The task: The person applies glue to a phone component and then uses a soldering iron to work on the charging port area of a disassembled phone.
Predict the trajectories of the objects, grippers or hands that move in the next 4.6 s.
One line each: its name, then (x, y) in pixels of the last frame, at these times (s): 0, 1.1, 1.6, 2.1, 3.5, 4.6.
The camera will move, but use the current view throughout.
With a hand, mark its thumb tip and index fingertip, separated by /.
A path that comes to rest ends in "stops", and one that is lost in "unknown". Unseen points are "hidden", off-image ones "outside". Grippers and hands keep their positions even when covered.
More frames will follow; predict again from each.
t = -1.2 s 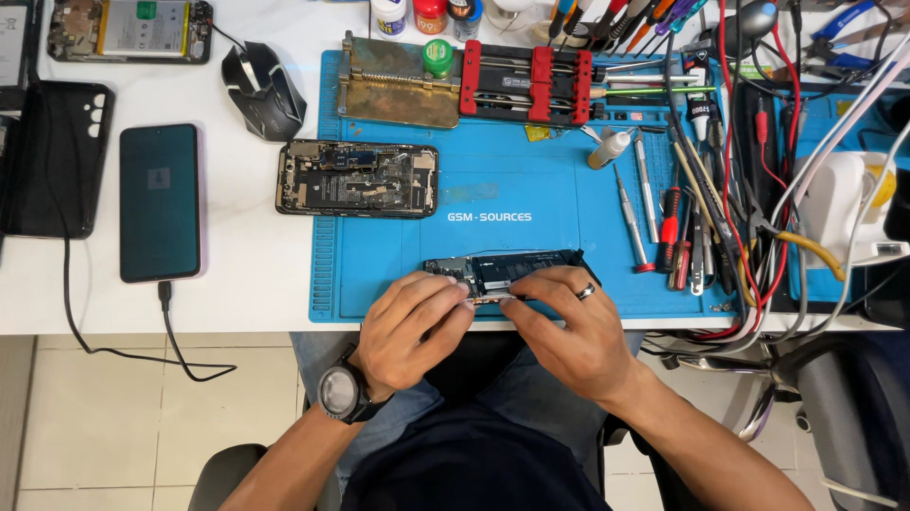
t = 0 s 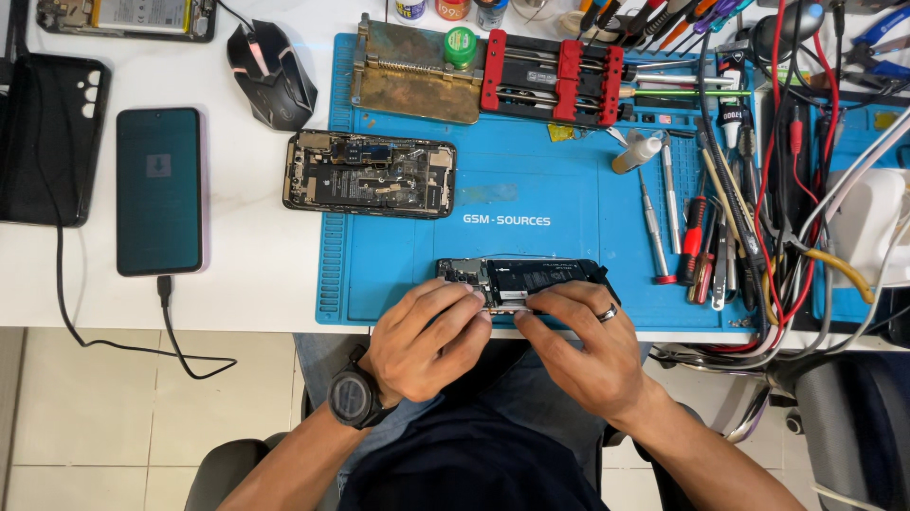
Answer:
red multimeter probe: hidden hidden hidden (718, 417) (730, 402) (855, 449)
left hand: (485, 309)/(493, 323) (538, 316)/(495, 266) (528, 297)/(500, 227) unknown
right hand: (529, 320)/(513, 316) (615, 325)/(639, 306) (806, 323)/(819, 331) (752, 397)/(747, 421) (715, 381)/(691, 406) outside/(788, 349)

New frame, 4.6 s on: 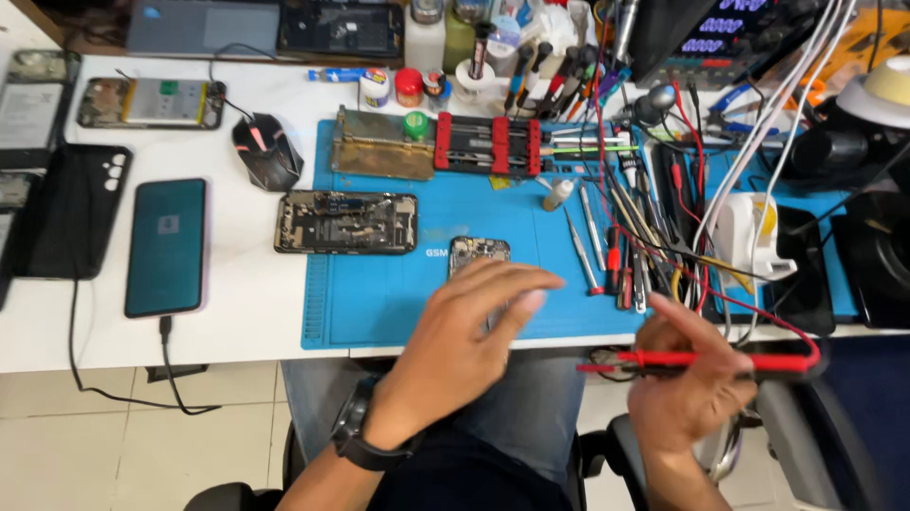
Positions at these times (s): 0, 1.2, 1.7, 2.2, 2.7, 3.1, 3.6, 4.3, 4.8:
red multimeter probe: (704, 362) (640, 404) (575, 337) (564, 290) (546, 300) (555, 289) (521, 276) (517, 278) (514, 286)
black multimeter probe: (704, 373) hidden (368, 268) (374, 273) (393, 241) (403, 242) (443, 226) (451, 215) (454, 203)
left hand: (546, 301)/(569, 294) (447, 358)/(463, 344) (414, 263)/(415, 256) (423, 262)/(410, 256) (439, 240)/(427, 228) (442, 241)/(432, 229) (439, 246)/(450, 227) (438, 250)/(454, 214) (439, 252)/(453, 218)
right hand: (746, 367)/(659, 304) (602, 422)/(591, 415) (541, 334)/(529, 307) (519, 283)/(518, 279) (503, 286)/(503, 282) (510, 278)/(511, 272) (485, 263)/(484, 258) (481, 261)/(477, 261) (480, 269)/(478, 268)

